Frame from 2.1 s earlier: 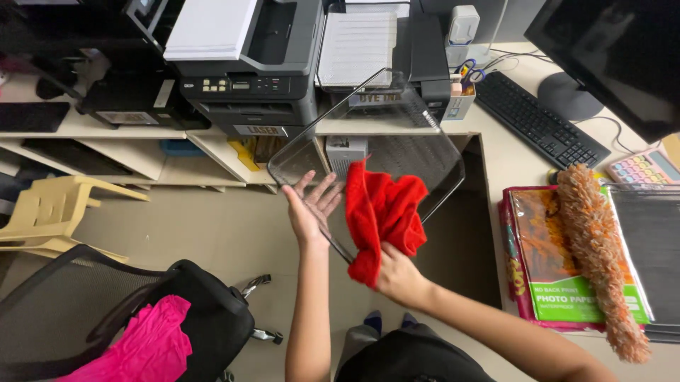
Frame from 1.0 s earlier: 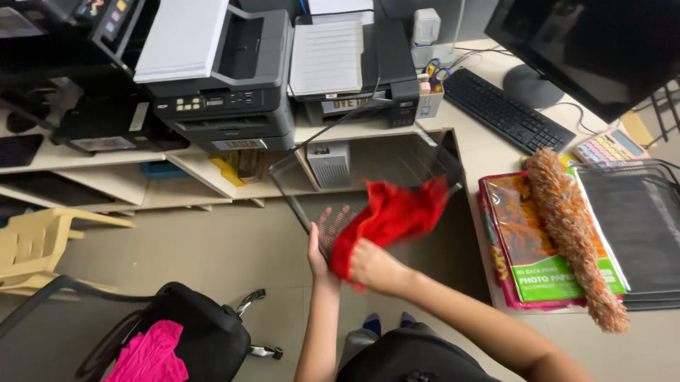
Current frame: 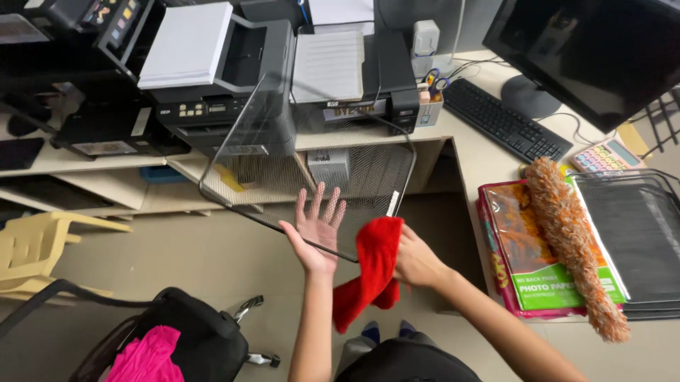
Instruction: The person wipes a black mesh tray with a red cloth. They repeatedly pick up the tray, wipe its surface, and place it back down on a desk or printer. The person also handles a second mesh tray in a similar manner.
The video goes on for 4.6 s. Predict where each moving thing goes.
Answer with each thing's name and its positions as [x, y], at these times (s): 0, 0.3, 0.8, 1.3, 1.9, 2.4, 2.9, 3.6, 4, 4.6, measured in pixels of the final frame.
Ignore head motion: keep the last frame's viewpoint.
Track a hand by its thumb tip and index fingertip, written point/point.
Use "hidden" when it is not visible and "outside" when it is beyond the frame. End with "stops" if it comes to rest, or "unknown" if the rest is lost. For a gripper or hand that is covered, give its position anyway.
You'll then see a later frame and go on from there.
red cloth: [372, 267] [419, 203] [379, 226] [379, 250] [396, 236] [424, 197] [410, 229] [434, 218] [423, 218] [379, 246]
black mesh tray: [310, 170] [326, 167] [372, 179] [368, 192] [367, 194] [379, 207] [331, 190] [379, 195] [376, 191] [388, 193]
left hand: [280, 224]/[303, 190] [289, 232]/[321, 203] [331, 219]/[355, 206] [321, 225]/[337, 211] [321, 219]/[343, 211] [330, 227]/[352, 216] [286, 227]/[307, 210] [319, 218]/[327, 208] [280, 193]/[309, 169] [320, 214]/[328, 186]
right hand: [385, 267]/[375, 245] [410, 200]/[404, 181] [374, 193]/[368, 169] [357, 237]/[355, 224] [358, 249]/[360, 235] [399, 152]/[396, 132] [412, 225]/[410, 207] [436, 197]/[432, 179] [410, 255]/[398, 246] [359, 280]/[353, 262]

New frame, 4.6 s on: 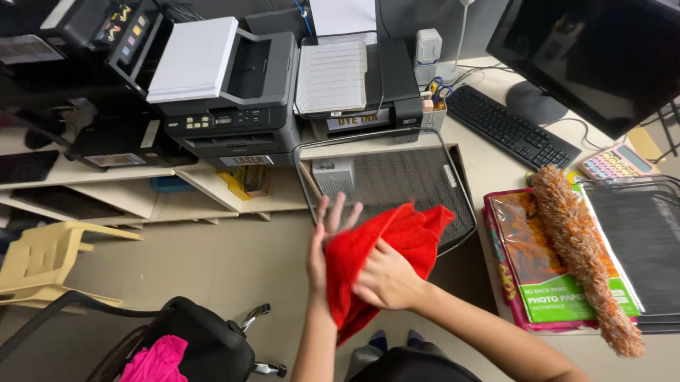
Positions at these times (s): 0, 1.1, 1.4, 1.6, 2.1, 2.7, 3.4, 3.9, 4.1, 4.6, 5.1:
red cloth: [377, 255] [428, 208] [398, 216] [431, 217] [386, 232] [406, 220] [428, 226] [441, 191] [454, 171] [400, 220] [447, 191]
black mesh tray: [385, 202] [388, 232] [386, 230] [381, 236] [375, 193] [406, 199] [400, 197] [386, 193] [382, 185] [385, 167] [370, 168]
left hand: [317, 224]/[325, 196] [350, 266]/[358, 244] [347, 265]/[355, 245] [333, 273]/[341, 251] [325, 238]/[327, 215] [349, 230]/[354, 209] [329, 237]/[339, 217] [329, 251]/[335, 230] [320, 246]/[327, 224] [318, 219]/[316, 194] [323, 241]/[322, 217]
right hand: [357, 290]/[352, 271] [412, 166]/[421, 148] [383, 201]/[387, 168] [431, 170]/[437, 145] [352, 273]/[342, 247] [368, 240]/[363, 211] [397, 211]/[395, 180] [430, 150]/[433, 125] [439, 145]/[441, 119] [364, 269]/[367, 253] [461, 150]/[462, 135]

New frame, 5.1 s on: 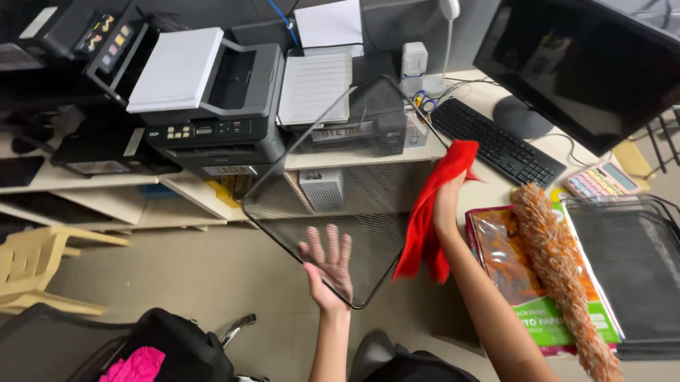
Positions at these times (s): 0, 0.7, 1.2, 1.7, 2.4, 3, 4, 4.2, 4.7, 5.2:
red cloth: [432, 212] [387, 137] [400, 110] [409, 137] [345, 152] [336, 160] [407, 166] [427, 189] [562, 307] outside
black mesh tray: [351, 191] [344, 99] [346, 105] [343, 117] [331, 95] [331, 87] stops
left hand: [301, 265]/[301, 240] [340, 152]/[357, 137] [298, 134]/[304, 131] [282, 105]/[284, 99] [301, 125]/[294, 115] [307, 123]/[303, 110] [376, 144]/[384, 143] [409, 148]/[417, 150] [572, 224]/[578, 229] [662, 313]/[668, 311]
right hand: [446, 171]/[448, 156] [416, 112]/[400, 100] [421, 78]/[409, 77] [410, 111]/[405, 113] [357, 140]/[359, 134] [342, 146]/[339, 146] [436, 169]/[422, 161] [463, 207]/[448, 198] [549, 322]/[550, 294] outside

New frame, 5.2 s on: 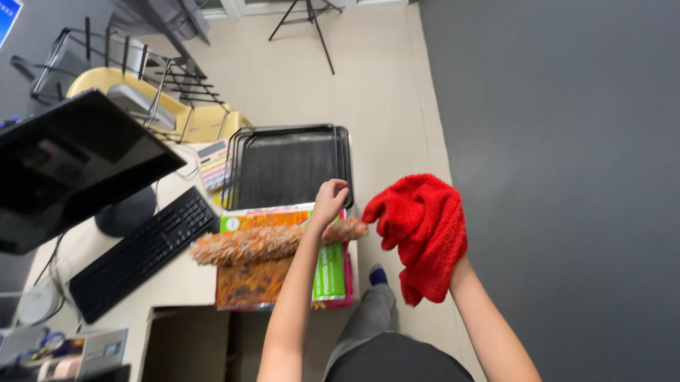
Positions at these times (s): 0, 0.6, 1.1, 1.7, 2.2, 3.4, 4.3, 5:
red cloth: [421, 231] [388, 174] [371, 174] [383, 115] [414, 320] outside outside outside
black mesh tray: [291, 170] [291, 170] [286, 136] [335, 176] [368, 284] outside outside outside
left hand: [348, 192]/[348, 186] [329, 191]/[321, 174] [323, 167]/[315, 142] [378, 247]/[375, 216] outside/[404, 375] outside outside outside
right hand: [406, 240]/[391, 223] [377, 161]/[369, 153] [353, 166]/[350, 152] [377, 122]/[364, 112] outside/[403, 367] outside outside outside

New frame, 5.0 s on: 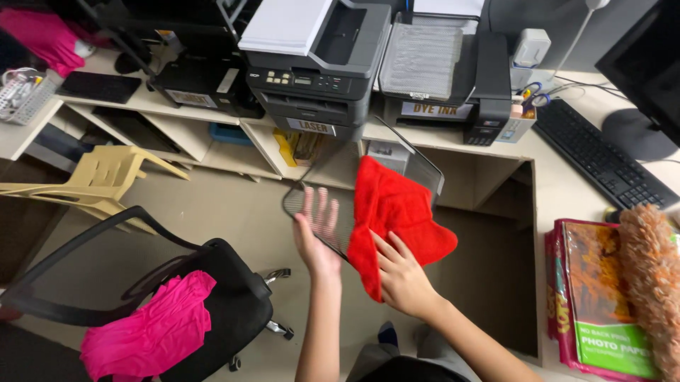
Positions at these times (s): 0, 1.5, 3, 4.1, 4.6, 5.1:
red cloth: [395, 221] [421, 204] [423, 228] [424, 233] [435, 221] [433, 224]
black mesh tray: [363, 193] [439, 234] [385, 207] [456, 251] [421, 235] [421, 245]
left hand: [296, 214]/[309, 192] [343, 237]/[357, 229] [341, 212]/[354, 198] [395, 240]/[397, 218] [375, 244]/[362, 208] [375, 238]/[369, 214]
right hand: [376, 283]/[366, 262] [380, 240]/[376, 222] [408, 269]/[402, 259] [383, 211]/[383, 179] [428, 181]/[430, 172] [421, 195]/[422, 183]

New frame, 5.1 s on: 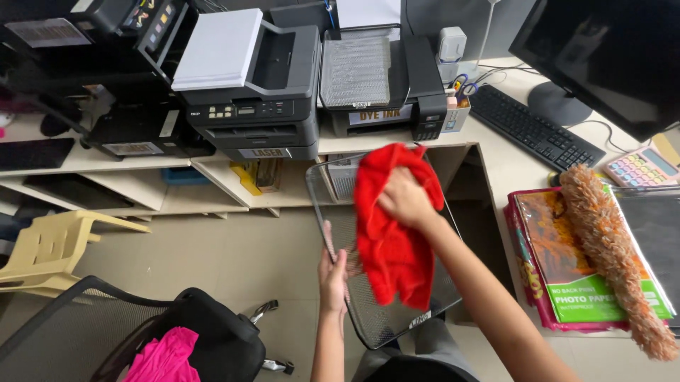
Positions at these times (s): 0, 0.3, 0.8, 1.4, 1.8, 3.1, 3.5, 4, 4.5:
red cloth: [395, 223] [417, 217] [426, 230] [411, 208] [393, 231] [397, 108] [385, 116] [410, 119] [404, 110]
black mesh tray: [388, 246] [381, 237] [349, 195] [406, 205] [373, 184] [372, 40] [360, 46] stops
left hand: [342, 250]/[332, 227] [328, 245]/[315, 222] [300, 221]/[289, 204] [363, 221]/[356, 202] [326, 212]/[323, 195] [341, 81]/[331, 67] [345, 109]/[347, 93] [346, 117]/[341, 95] [402, 113]/[400, 91]
right hand: [378, 197]/[377, 185] [408, 186]/[408, 176] [416, 262]/[413, 245] [375, 179]/[368, 165] [370, 251]/[376, 241] [416, 95]/[418, 95] [408, 102]/[412, 109] [409, 107]/[415, 110] [407, 120]/[412, 98]

